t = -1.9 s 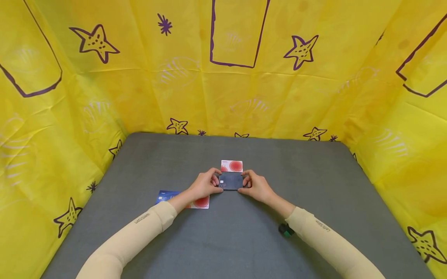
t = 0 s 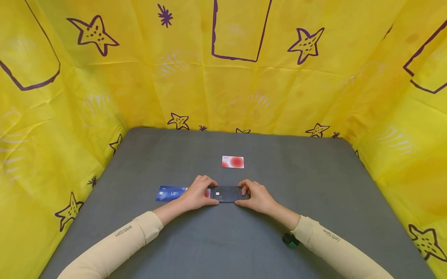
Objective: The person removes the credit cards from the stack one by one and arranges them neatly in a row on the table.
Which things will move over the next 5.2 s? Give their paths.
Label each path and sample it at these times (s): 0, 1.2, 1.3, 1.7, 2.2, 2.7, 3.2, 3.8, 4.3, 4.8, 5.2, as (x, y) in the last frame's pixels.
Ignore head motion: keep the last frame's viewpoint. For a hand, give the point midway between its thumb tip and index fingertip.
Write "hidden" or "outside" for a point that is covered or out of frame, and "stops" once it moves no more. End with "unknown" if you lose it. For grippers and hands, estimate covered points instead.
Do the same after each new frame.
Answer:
left hand: (215, 196) (213, 200) (213, 200) (213, 200) (213, 201) (213, 200) (216, 199) (220, 193) (223, 188) (222, 181) (221, 175)
right hand: (234, 197) (233, 201) (232, 201) (232, 201) (232, 202) (233, 201) (233, 199) (235, 193) (238, 188) (240, 180) (242, 175)

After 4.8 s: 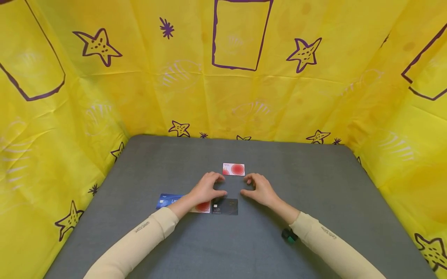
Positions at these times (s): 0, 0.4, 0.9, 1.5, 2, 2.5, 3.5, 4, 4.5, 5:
left hand: (223, 188) (221, 182) (221, 177) (222, 173) (223, 171) stops
right hand: (240, 187) (243, 182) (243, 178) (243, 174) (241, 173) stops

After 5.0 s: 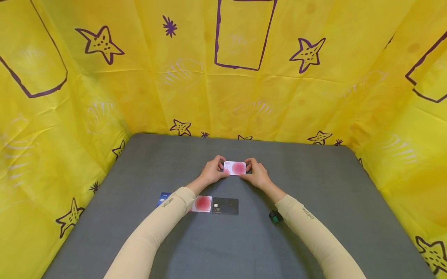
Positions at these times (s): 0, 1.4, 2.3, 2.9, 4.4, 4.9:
white and red credit card: (235, 168) (237, 174) (243, 184) (247, 193) (253, 205) (252, 206)
left hand: (224, 169) (225, 175) (231, 186) (235, 194) (240, 208) (240, 208)
right hand: (240, 170) (243, 176) (250, 187) (254, 197) (260, 209) (261, 211)

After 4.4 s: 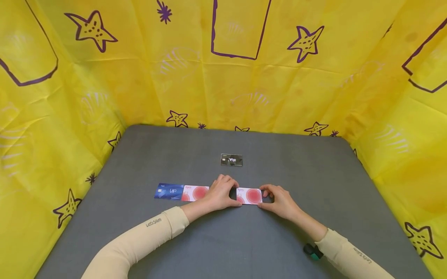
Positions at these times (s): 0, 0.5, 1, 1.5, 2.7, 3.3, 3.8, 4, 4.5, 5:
left hand: (237, 199) (237, 199) (237, 200) (237, 200) (237, 197) (231, 190) (227, 183) (224, 180) (221, 170) (219, 164)
right hand: (257, 200) (257, 202) (257, 202) (257, 202) (251, 197) (244, 189) (239, 181) (238, 176) (237, 168) (238, 162)

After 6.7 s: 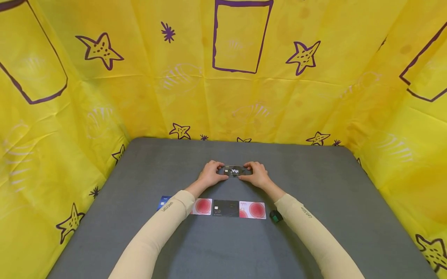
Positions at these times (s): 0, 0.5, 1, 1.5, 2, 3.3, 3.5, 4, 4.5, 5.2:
glossy black card with white Vip lettering: (235, 170) (234, 171) (234, 170) (234, 171) (234, 171) (242, 180) (244, 183) (250, 188) (254, 194) (264, 202)
left hand: (223, 172) (224, 171) (223, 171) (223, 172) (224, 173) (231, 181) (232, 184) (237, 190) (242, 195) (251, 203)
right hand: (240, 172) (239, 172) (239, 171) (239, 172) (240, 173) (248, 182) (250, 184) (257, 192) (261, 198) (271, 205)

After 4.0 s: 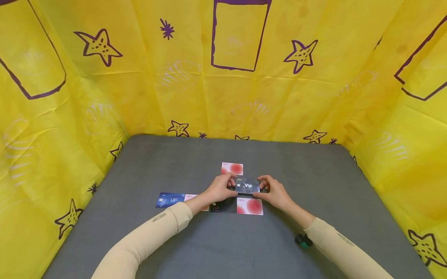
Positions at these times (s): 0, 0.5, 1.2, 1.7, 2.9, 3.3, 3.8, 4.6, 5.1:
glossy black card with white Vip lettering: (247, 185) (252, 191) (261, 198) (270, 203) (276, 206) stops
left hand: (235, 187) (239, 192) (248, 200) (257, 205) (263, 208) (263, 208) (263, 208) (253, 198) (240, 191)
right hand: (254, 189) (259, 195) (268, 202) (277, 205) (284, 209) (284, 209) (282, 207) (270, 200) (258, 194)

